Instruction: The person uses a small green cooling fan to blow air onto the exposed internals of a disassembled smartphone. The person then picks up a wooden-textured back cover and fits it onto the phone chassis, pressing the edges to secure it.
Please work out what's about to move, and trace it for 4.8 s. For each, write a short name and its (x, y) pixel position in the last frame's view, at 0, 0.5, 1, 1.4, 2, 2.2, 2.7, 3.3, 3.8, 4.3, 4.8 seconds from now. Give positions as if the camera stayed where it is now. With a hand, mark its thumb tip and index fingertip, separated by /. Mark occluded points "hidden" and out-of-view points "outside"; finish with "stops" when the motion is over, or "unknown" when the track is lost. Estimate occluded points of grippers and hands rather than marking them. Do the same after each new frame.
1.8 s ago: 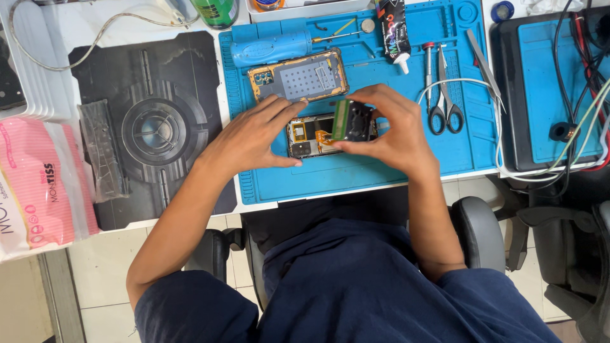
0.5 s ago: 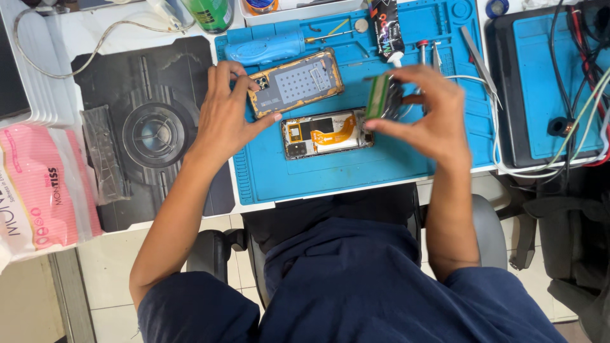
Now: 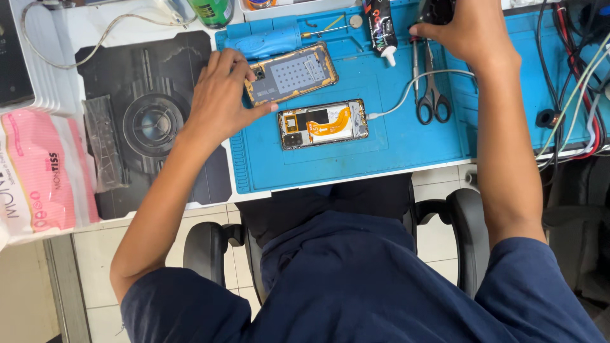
small green and black cooling fan: (398, 56) (417, 30) (438, 3) stops
wood-textured phone back cover: (291, 74) (286, 75) (268, 62) (335, 64) (379, 47) (385, 42) (378, 45) (402, 39) (409, 32) (373, 35) (348, 73)
disassembled smartphone: (323, 124) (323, 124) (323, 124) (323, 124) (323, 124) (323, 124) (332, 124) (336, 123) (327, 111) (331, 86) (307, 90)
white charging cable: (440, 71) (440, 71) (440, 71) (440, 71) (440, 71) (440, 71) (440, 71) (475, 68) (479, 87) (414, 134) (462, 77)
left hand: (275, 109)/(251, 79) (264, 107)/(243, 73) (261, 88)/(247, 17) (303, 103)/(295, 14) (296, 157)/(266, 91) (297, 156)/(268, 84) (297, 156)/(275, 84) (318, 156)/(289, 92) (289, 124)/(285, 66) (262, 84)/(320, 32) (267, 96)/(308, 28)

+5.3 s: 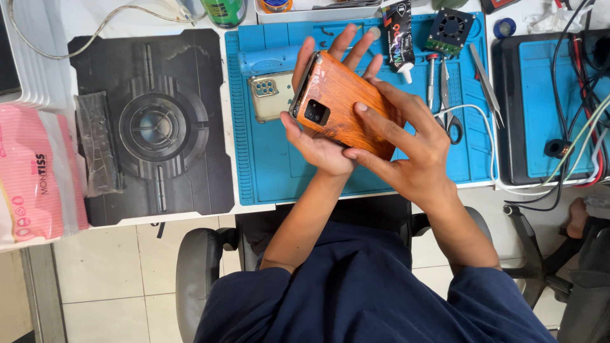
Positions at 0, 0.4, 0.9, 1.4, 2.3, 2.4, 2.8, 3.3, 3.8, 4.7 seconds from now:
wood-textured phone back cover: (349, 105) (366, 105) (372, 136) (373, 141) (378, 140) (378, 140) (382, 140) (371, 120) (371, 117) (374, 116)
disassembled smartphone: (329, 119) (326, 106) (346, 103) (344, 109) (346, 123) stops
white charging cable: (465, 106) (468, 106) (418, 161) (417, 158) (409, 167) (411, 166) (408, 168) (476, 112) (474, 109) (481, 114)
left hand: (277, 118)/(311, 53) (329, 134)/(330, 53) (322, 139)/(372, 63) (333, 137)/(379, 66) (349, 144)/(376, 75) (351, 144)/(380, 72) (356, 146)/(380, 72) (370, 147)/(378, 65) (369, 146)/(373, 67) (356, 145)/(370, 70)
right hand: (344, 158)/(359, 105) (357, 155)/(383, 96) (382, 97)/(388, 71) (378, 103)/(375, 79) (383, 83)/(379, 82) (383, 88)/(378, 82) (387, 87)/(386, 83) (384, 84)/(389, 88) (383, 88)/(389, 92) (383, 112)/(395, 107)

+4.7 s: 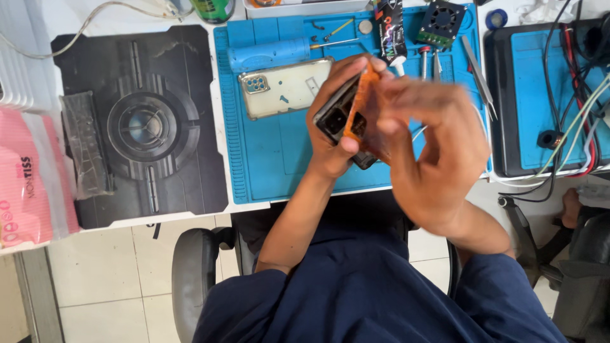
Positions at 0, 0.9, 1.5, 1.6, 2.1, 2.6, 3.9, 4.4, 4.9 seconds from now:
wood-textured phone back cover: (370, 114) (367, 117) (363, 123) (363, 123) (361, 119) (357, 113) (354, 105) (352, 102) (362, 103)
disassembled smartphone: (343, 119) (348, 120) (344, 148) (344, 149) (345, 151) (341, 147) (340, 135) (338, 130) (349, 143)
white charging cable: (477, 111) (469, 105) (417, 179) (419, 178) (432, 155) (435, 137) (459, 109) (459, 106) (466, 112)
left hand: (352, 145)/(365, 67) (363, 147)/(366, 71) (302, 122)/(350, 63) (299, 121)/(351, 65) (292, 104)/(346, 52) (284, 92)/(339, 39) (287, 86)/(333, 45) (289, 92)/(331, 51) (300, 98)/(336, 53)
right hand: (379, 111)/(391, 106) (372, 92)/(382, 92) (384, 91)/(399, 84) (394, 81)/(408, 78) (414, 71)/(432, 69) (447, 61)/(449, 72) (364, 160)/(398, 83) (358, 154)/(384, 108) (387, 130)/(394, 117)

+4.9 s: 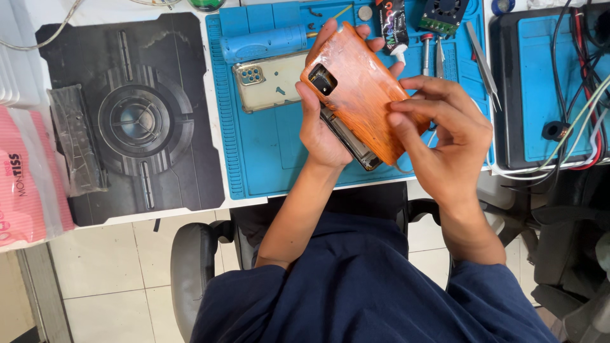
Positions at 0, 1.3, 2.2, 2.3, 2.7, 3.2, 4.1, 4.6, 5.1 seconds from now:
wood-textured phone back cover: (362, 92) (369, 82) (369, 82) (370, 82) (364, 77) (369, 81) (369, 92) (393, 59) (404, 57)
disassembled smartphone: (348, 135) (355, 129) (354, 123) (355, 123) (357, 119) (358, 118) (353, 118) (353, 113) (353, 111)
white charging cable: (475, 103) (470, 99) (469, 98) (470, 98) (474, 99) (423, 168) (428, 148) (430, 144) (426, 147)
left hand: (295, 88)/(334, 37) (309, 94)/(332, 44) (316, 94)/(322, 42) (320, 91)/(323, 43) (327, 77)/(326, 44) (321, 71)/(322, 43) (329, 67)/(321, 46) (321, 64)/(331, 33) (305, 73)/(332, 34)
right hand: (389, 121)/(396, 107) (381, 140)/(399, 132) (393, 122)/(398, 125) (396, 120)/(399, 125) (401, 118)/(408, 117) (411, 125)/(418, 116) (427, 97)/(434, 90) (450, 73)/(440, 76) (462, 80)/(439, 74)

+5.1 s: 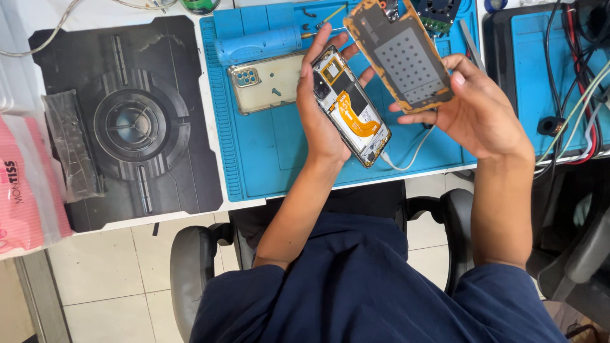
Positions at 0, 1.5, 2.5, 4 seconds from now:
wood-textured phone back cover: (398, 52) (349, 101) (355, 103) (373, 118)
disassembled smartphone: (349, 107) (347, 104) (353, 105) (372, 116)
white charging cable: (422, 141) (465, 92) (468, 90) (473, 92)
left hand: (301, 70)/(327, 31) (279, 83)/(330, 44) (291, 77)/(337, 31) (334, 100)/(337, 81)
right hand: (456, 73)/(433, 68) (359, 153)/(375, 122) (372, 146)/(381, 127) (363, 79)/(366, 74)

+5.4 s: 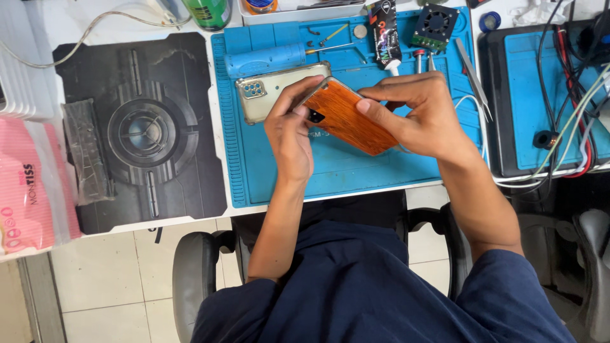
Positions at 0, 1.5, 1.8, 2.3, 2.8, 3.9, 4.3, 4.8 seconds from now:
wood-textured phone back cover: (350, 116) (365, 123) (351, 131) (364, 128) (363, 131) (359, 142) (370, 130) (373, 116)
disassembled smartphone: (350, 116) (365, 119) (352, 129) (364, 126) (363, 131) (359, 142) (370, 130) (373, 116)
white charging cable: (469, 97) (520, 81) (526, 75) (494, 40) (478, 40) (445, 46) (459, 39) (458, 33)
left hand: (307, 106)/(316, 80) (359, 124)/(351, 117) (361, 136)/(355, 127) (355, 118)/(351, 113) (348, 112)/(357, 98) (359, 88)/(361, 99) (388, 113)/(371, 97) (388, 133)/(365, 72)
right hand: (360, 104)/(357, 94) (393, 123)/(391, 103) (394, 128)/(392, 113) (388, 112)/(420, 80) (390, 114)/(392, 104) (396, 115)/(384, 103) (407, 107)/(400, 90) (392, 122)/(414, 74)

